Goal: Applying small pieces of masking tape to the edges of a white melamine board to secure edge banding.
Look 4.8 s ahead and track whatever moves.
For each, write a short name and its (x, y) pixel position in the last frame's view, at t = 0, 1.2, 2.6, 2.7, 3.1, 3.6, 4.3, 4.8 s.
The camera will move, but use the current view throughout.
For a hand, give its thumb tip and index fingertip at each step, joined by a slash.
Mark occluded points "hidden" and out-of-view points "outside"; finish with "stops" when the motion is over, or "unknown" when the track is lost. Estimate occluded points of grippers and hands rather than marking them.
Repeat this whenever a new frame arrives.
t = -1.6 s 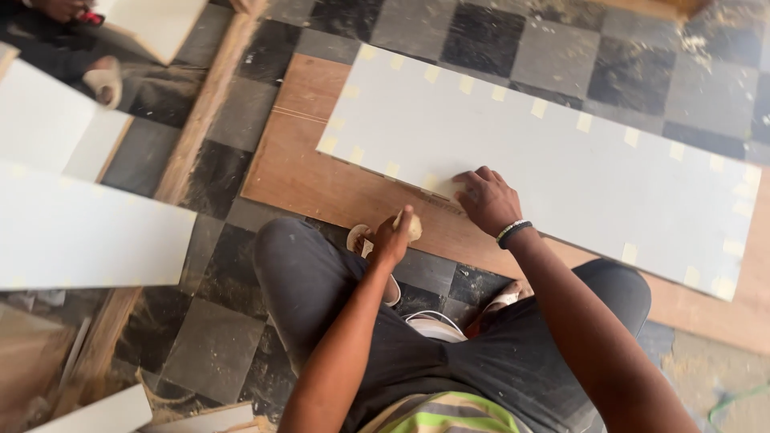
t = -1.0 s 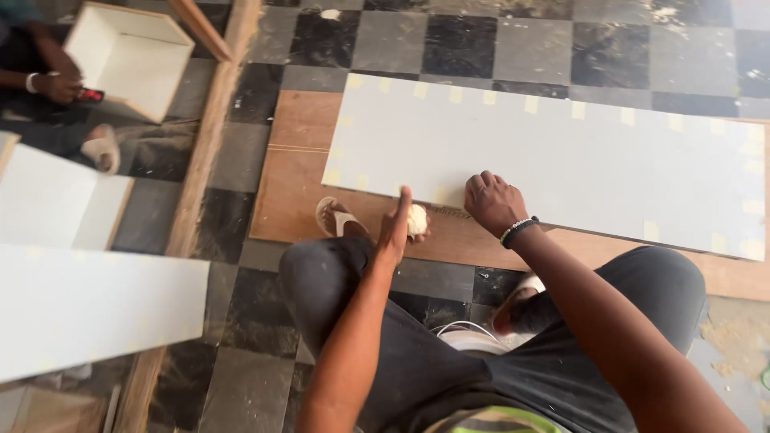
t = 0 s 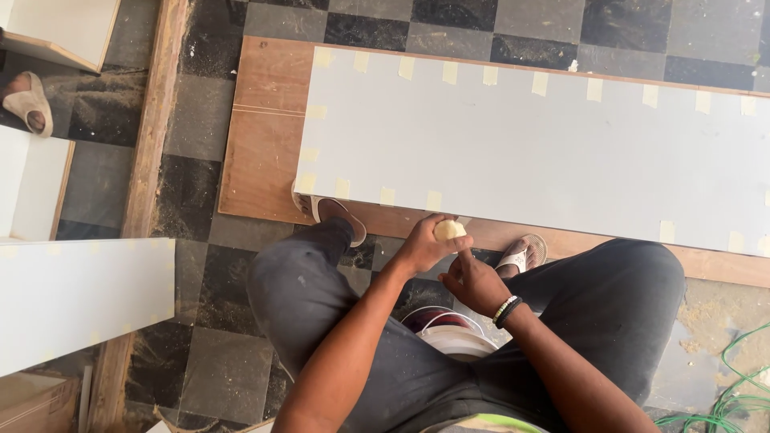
long white melamine board with tape tabs: (535, 150) (535, 150) (535, 150) (535, 150) (523, 151) (543, 132) (517, 131) (517, 131)
crumpled ball of masking tape: (449, 231) (425, 235) (432, 234) (432, 228) (414, 225) (462, 299) (378, 196) (382, 195)
left hand: (468, 240)/(460, 229) (441, 237)/(417, 227) (442, 237)/(433, 230) (442, 235)/(438, 227) (438, 231)/(417, 213) (471, 316)/(460, 290) (361, 175)/(382, 175) (369, 174)/(387, 176)
right hand: (443, 280)/(456, 244) (441, 212)/(448, 202) (433, 268)/(438, 237) (433, 267)/(436, 237) (524, 213)/(489, 222) (560, 192)/(525, 218) (421, 227)/(423, 208) (419, 212)/(425, 207)

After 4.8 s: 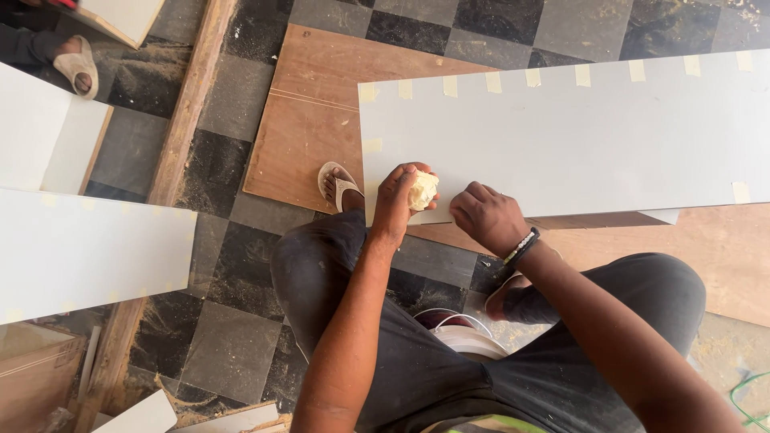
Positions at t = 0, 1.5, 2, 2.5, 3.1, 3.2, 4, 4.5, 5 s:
crumpled ball of masking tape: (421, 190) (446, 218) (462, 233) (457, 217) (394, 175) (366, 170) (365, 168) (372, 171) (380, 172)
left hand: (411, 167)/(428, 171) (450, 210)/(457, 188) (468, 222)/(476, 198) (476, 219)/(466, 199) (417, 174)/(413, 158) (378, 161)/(374, 147) (363, 153)/(374, 152) (377, 157)/(382, 156) (395, 159)/(393, 158)
right hand: (455, 211)/(461, 207) (465, 248)/(467, 236) (506, 233)/(507, 232) (457, 253)/(477, 215) (438, 245)/(443, 214) (418, 247)/(417, 206) (415, 231)/(422, 217) (409, 211)/(417, 207) (420, 267)/(428, 237)

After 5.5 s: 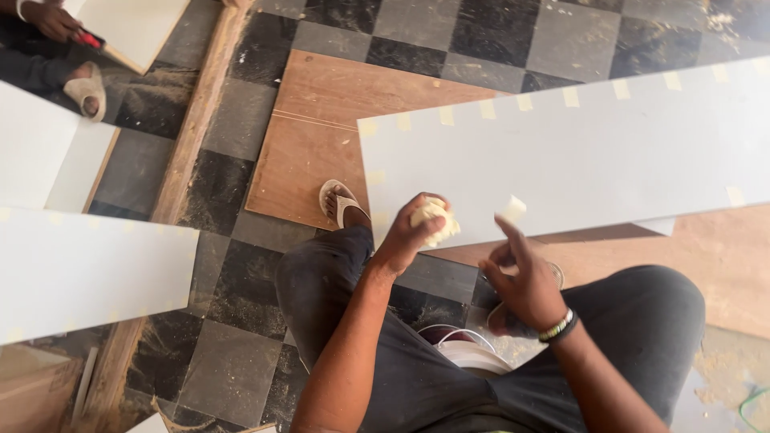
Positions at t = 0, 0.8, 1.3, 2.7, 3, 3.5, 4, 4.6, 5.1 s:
long white melamine board with tape tabs: (571, 156) (571, 156) (558, 169) (547, 163) stops
crumpled ball of masking tape: (432, 221) (377, 202) (335, 196) (363, 195) (366, 196) (369, 197) (374, 292) (398, 280) (362, 230)
left hand: (439, 215)/(444, 207) (386, 191)/(384, 181) (325, 190)/(321, 182) (369, 180)/(365, 176) (374, 180)/(370, 177) (375, 182)/(372, 180) (364, 282)/(374, 265) (410, 280)/(403, 273) (358, 206)/(361, 223)
right hand: (483, 265)/(498, 219) (519, 244)/(524, 239) (553, 234)/(546, 239) (413, 287)/(414, 266) (413, 284)/(416, 280) (410, 271)/(417, 271) (398, 303)/(394, 278) (434, 331)/(426, 327) (425, 285)/(417, 249)

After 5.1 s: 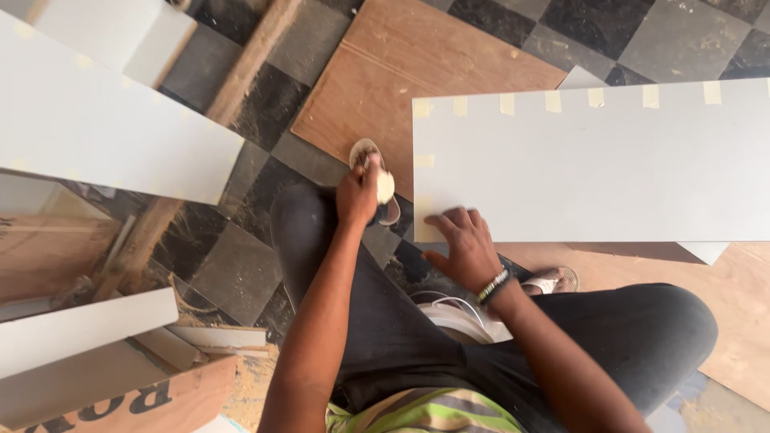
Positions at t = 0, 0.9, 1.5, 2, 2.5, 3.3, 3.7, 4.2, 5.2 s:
long white melamine board with tape tabs: (596, 165) (596, 165) (596, 165) (596, 165) (596, 165) (596, 165) (592, 185) (599, 174) (596, 183)
crumpled ball of masking tape: (381, 186) (390, 147) (410, 161) (416, 183) (440, 203) (406, 166) (400, 166) (398, 165) (412, 269)
left hand: (383, 162)/(382, 180) (378, 138)/(392, 135) (421, 159)/(417, 143) (426, 179)/(425, 172) (453, 219)/(461, 188) (403, 153)/(423, 162) (410, 164)/(408, 148) (410, 159)/(404, 151) (441, 284)/(429, 279)
right hand: (426, 256)/(429, 220) (423, 229)/(425, 225) (444, 285)/(444, 283) (433, 304)/(437, 302) (458, 218)/(463, 218) (419, 256)/(431, 228) (422, 268)/(438, 230) (447, 288)/(459, 256) (451, 281)/(453, 281)

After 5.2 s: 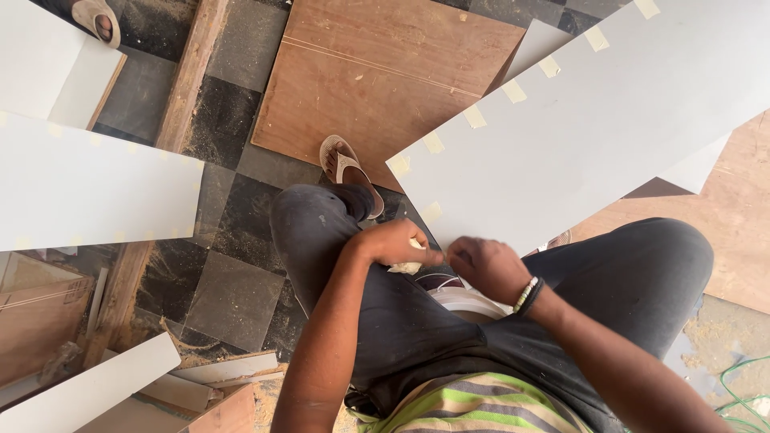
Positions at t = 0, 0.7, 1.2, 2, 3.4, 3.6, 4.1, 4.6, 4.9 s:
long white melamine board with tape tabs: (584, 126) (584, 126) (578, 136) (583, 141) (571, 147) stops
crumpled ball of masking tape: (409, 255) (410, 262) (362, 173) (404, 258) (378, 198) (347, 175) (406, 194) (403, 195) (422, 193)
left hand: (441, 264)/(427, 261) (430, 260)/(422, 250) (375, 182)/(366, 168) (425, 233)/(422, 244) (384, 209)/(372, 210) (362, 167)/(342, 157) (446, 207)/(420, 170) (363, 164)/(394, 153) (342, 168)/(398, 137)
right hand: (451, 259)/(452, 258) (429, 243)/(436, 208) (428, 242)/(437, 202) (447, 237)/(452, 235) (447, 230)/(447, 226) (441, 225)/(442, 215) (461, 177)/(457, 178) (402, 218)/(416, 194) (420, 209)/(427, 179)

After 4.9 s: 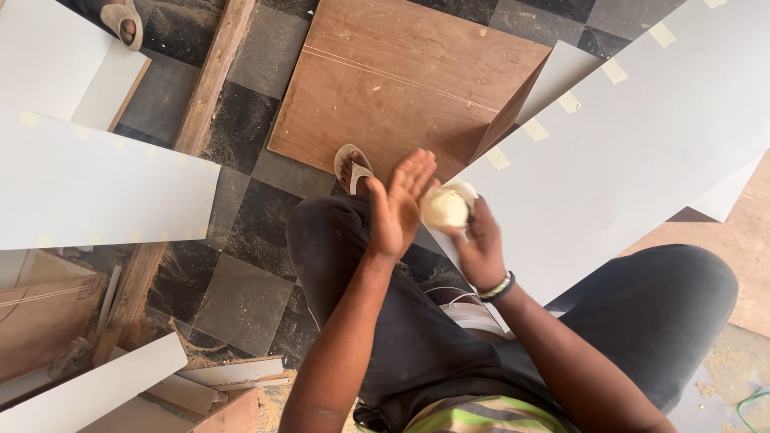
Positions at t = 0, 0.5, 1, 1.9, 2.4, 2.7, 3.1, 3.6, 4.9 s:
crumpled ball of masking tape: (445, 208) (435, 215) (386, 192) (378, 164) (381, 172) (380, 173) (405, 206) (414, 208) (401, 190)
left hand: (367, 180)/(423, 150) (443, 201)/(456, 167) (363, 155)/(383, 171) (374, 147)/(377, 148) (390, 154)/(383, 149) (387, 153)/(380, 150) (432, 196)/(419, 188) (431, 205)/(421, 208) (417, 171)/(410, 176)
right hand: (443, 225)/(451, 194) (458, 215)/(447, 195) (421, 244)/(440, 202) (435, 208)/(431, 196) (440, 223)/(435, 215) (436, 220)/(433, 211) (433, 203)/(438, 194) (444, 201)/(443, 193) (449, 218)/(455, 221)

